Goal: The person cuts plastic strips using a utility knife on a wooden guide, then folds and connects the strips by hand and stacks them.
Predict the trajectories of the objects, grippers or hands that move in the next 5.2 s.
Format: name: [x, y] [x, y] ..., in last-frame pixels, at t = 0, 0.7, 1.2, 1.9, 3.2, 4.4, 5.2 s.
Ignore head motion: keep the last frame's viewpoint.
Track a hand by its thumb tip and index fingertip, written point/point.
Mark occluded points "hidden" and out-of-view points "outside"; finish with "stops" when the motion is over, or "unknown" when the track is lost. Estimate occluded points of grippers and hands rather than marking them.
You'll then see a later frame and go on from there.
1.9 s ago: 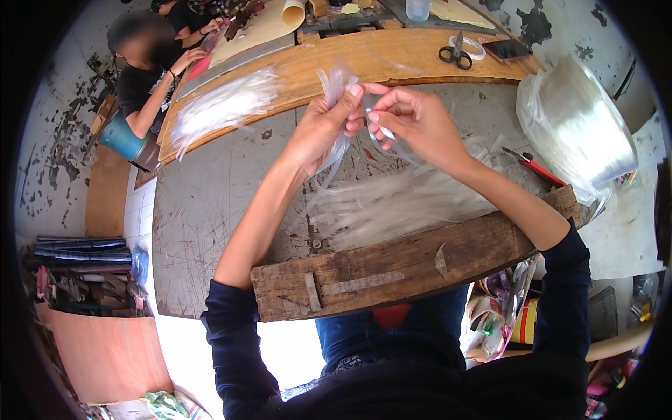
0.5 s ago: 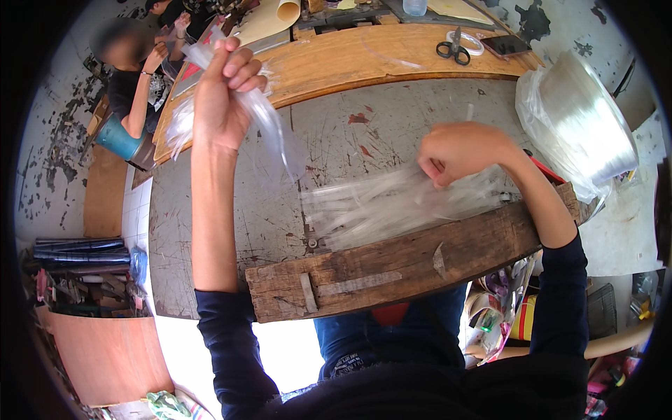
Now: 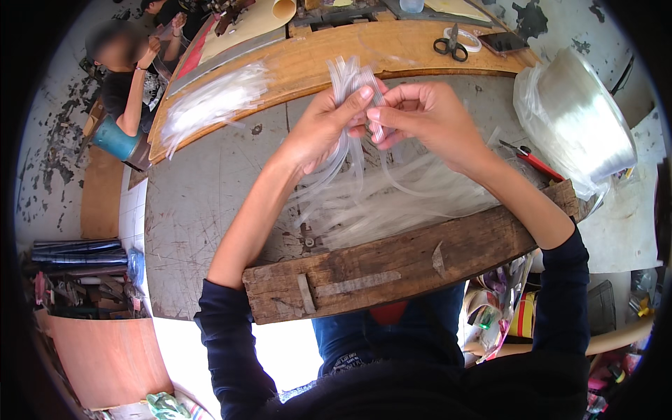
bundle of clear plastic strips: [350, 124] [202, 87] [283, 108] [327, 122] [218, 111] [327, 95] [177, 144]
left hand: [368, 81]/[385, 92] [146, 58]/[155, 54] [283, 38]/[309, 45] [366, 72]/[363, 95] [160, 46]/[166, 49] [318, 37]/[352, 46] [142, 143]/[150, 140]
right hand: [374, 110]/[374, 121] [389, 214]/[388, 204] [386, 106]/[383, 120] [397, 78]/[414, 114] [389, 161]/[393, 158] [332, 56]/[350, 42] [205, 149]/[209, 127]

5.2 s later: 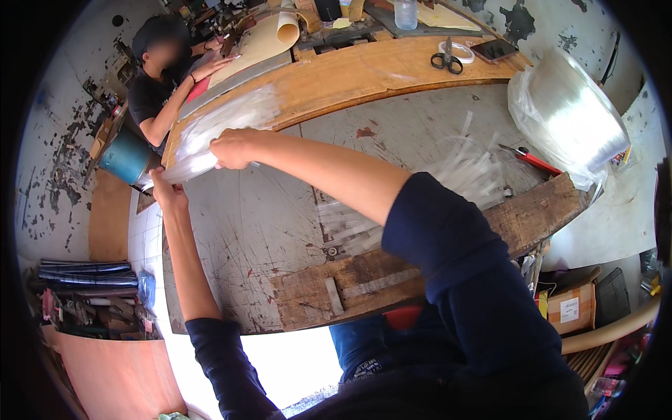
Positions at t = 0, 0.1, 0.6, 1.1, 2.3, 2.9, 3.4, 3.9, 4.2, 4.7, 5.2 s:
bundle of clear plastic strips: [192, 166] [192, 171] [221, 166] stops
bundle of clear plastic strips: hidden hidden hidden [386, 175] [278, 150] [318, 153] [328, 153] [278, 128] [213, 127] [316, 148] [331, 141]
left hand: [155, 166]/[162, 163] [166, 167]/[169, 170] [200, 135]/[189, 123] [344, 174]/[353, 149] [225, 83]/[248, 91] [341, 108]/[352, 110] [366, 122]/[374, 116] [236, 73]/[252, 76] [151, 96]/[164, 95] [324, 87]/[344, 103] [331, 91]/[347, 92]
right hand: [220, 170]/[223, 150] [222, 165]/[213, 136] [404, 229]/[402, 204] [388, 170]/[386, 172] [378, 158]/[379, 156] [379, 131]/[379, 131] [376, 126]/[373, 129] [372, 178]/[374, 165] [382, 177]/[386, 166] [381, 110]/[372, 114] [371, 128]/[363, 135]

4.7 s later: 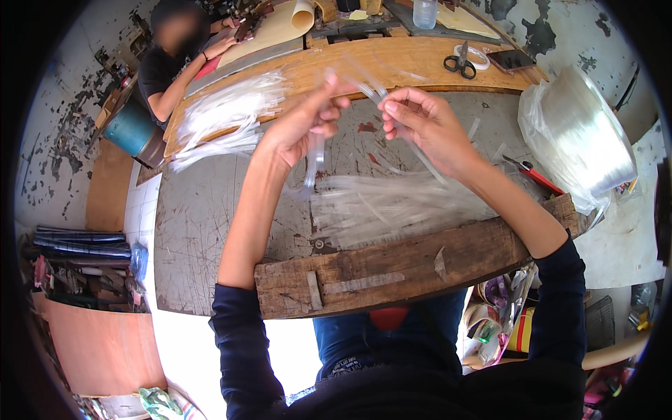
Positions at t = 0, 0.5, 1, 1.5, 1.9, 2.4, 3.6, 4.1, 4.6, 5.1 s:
bundle of clear plastic strips: [317, 136] [334, 131] [245, 95] [218, 107] [228, 106] [323, 116] [284, 116] [309, 114] [190, 121] [281, 119]
left hand: [332, 76]/[351, 94] [339, 80]/[356, 83] [211, 43]/[224, 35] [160, 57]/[173, 46] [174, 52]/[194, 42] [302, 52]/[338, 62] [278, 50]/[299, 63] [306, 55]/[320, 72] [128, 74]/[135, 91] [277, 55]/[287, 65]
right hand: [388, 105]/[379, 108] [376, 122]/[367, 129] [385, 165]/[389, 160] [378, 191]/[382, 184] [379, 191]/[381, 187] [379, 112]/[371, 110] [374, 133]/[371, 133] [376, 121]/[363, 130] [382, 188]/[393, 184] [376, 159]/[376, 162]

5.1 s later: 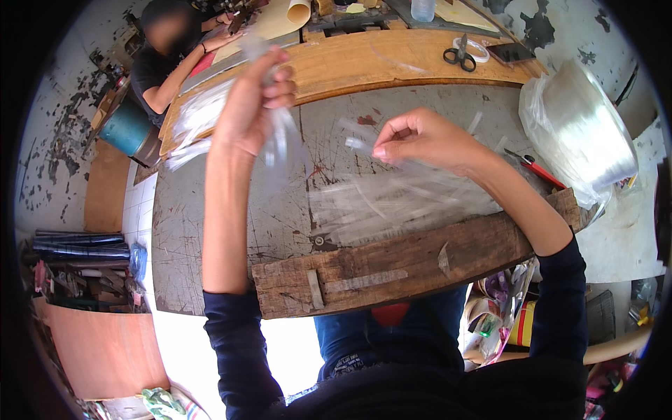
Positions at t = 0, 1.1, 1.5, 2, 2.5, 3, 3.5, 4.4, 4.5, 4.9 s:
bundle of clear plastic strips: [278, 113] [190, 103] [307, 116] [294, 95] [198, 120] [215, 141] stops
small bundle of clear plastic strips: hidden hidden hidden hidden hidden hidden hidden [401, 140] [402, 141] [395, 154]
left hand: [274, 48]/[284, 58] [145, 60]/[144, 72] [299, 40]/[316, 61] [281, 38]/[306, 53] [134, 112]/[138, 119] [181, 132]/[157, 161] [319, 96]/[327, 90] [342, 174]/[344, 167] [335, 185]/[336, 178] [329, 210]/[328, 198]
right hand: [377, 153]/[377, 156] [376, 180]/[382, 174] [373, 120]/[370, 125] [296, 67]/[314, 60] [227, 132]/[235, 128] [317, 160]/[329, 138] [393, 173]/[398, 167] [384, 138]/[384, 139] [390, 136]/[388, 139] [381, 153]/[375, 152]

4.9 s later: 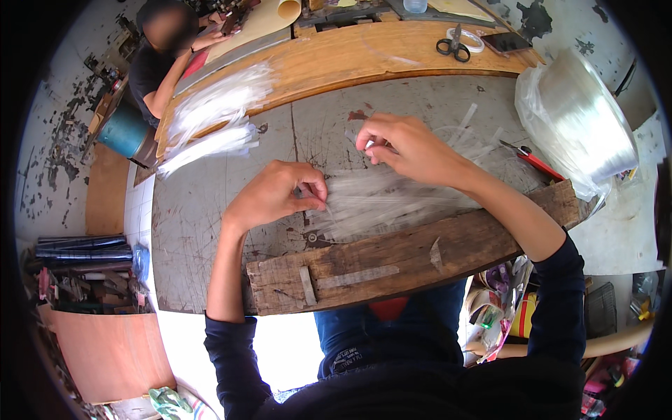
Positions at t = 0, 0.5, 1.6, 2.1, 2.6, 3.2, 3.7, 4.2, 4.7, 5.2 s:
small bundle of clear plastic strips: [386, 148] [382, 153] [363, 160] [356, 155] [367, 142] [483, 89] [385, 146] [372, 167] [324, 110] [202, 107]
left hand: [321, 206]/[320, 195] [313, 206]/[312, 196] [313, 144]/[325, 119] [356, 184]/[368, 164] [356, 170]/[366, 164] [348, 200]/[357, 185] [339, 163]/[339, 138] [344, 157]/[348, 130] [277, 105]/[280, 98] [146, 139]/[150, 134]
right hand: [372, 148]/[366, 147] [370, 144]/[364, 142] [352, 145]/[349, 143] [352, 133]/[347, 133] [363, 114]/[354, 115] [500, 24]/[490, 18] [368, 135]/[357, 126] [355, 149]/[357, 155] [313, 107]/[330, 129] [230, 96]/[245, 110]

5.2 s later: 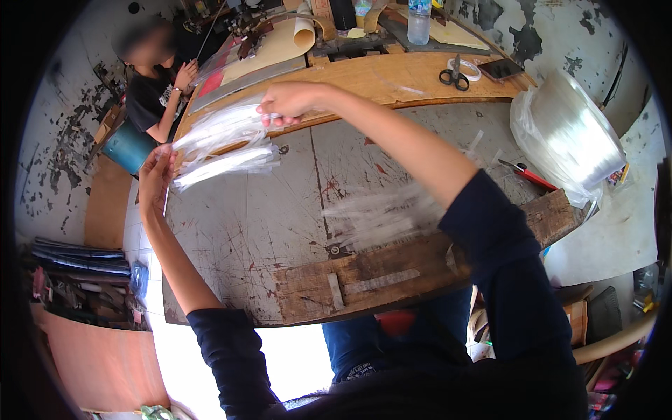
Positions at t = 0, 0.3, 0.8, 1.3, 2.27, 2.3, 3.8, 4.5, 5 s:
small bundle of clear plastic strips: [226, 124] [221, 145] hidden hidden hidden hidden hidden hidden hidden
loose pile of clear plastic strips: [394, 213] [394, 213] [394, 213] [419, 190] [400, 197] [400, 197] [400, 204] stops
left hand: [166, 150]/[170, 145] [177, 167]/[163, 165] [253, 127]/[254, 110] [367, 200]/[376, 187] [365, 195]/[371, 177] [365, 195]/[370, 176] [360, 173]/[360, 168] [355, 170]/[355, 167] [349, 164]/[348, 158]
right hand: [256, 115]/[269, 130] [255, 131]/[266, 122] [403, 214]/[383, 176] [429, 207]/[407, 172] [401, 191]/[401, 185] [401, 191]/[400, 186] [394, 176]/[396, 176] [400, 170]/[399, 173] [408, 178]/[410, 178]

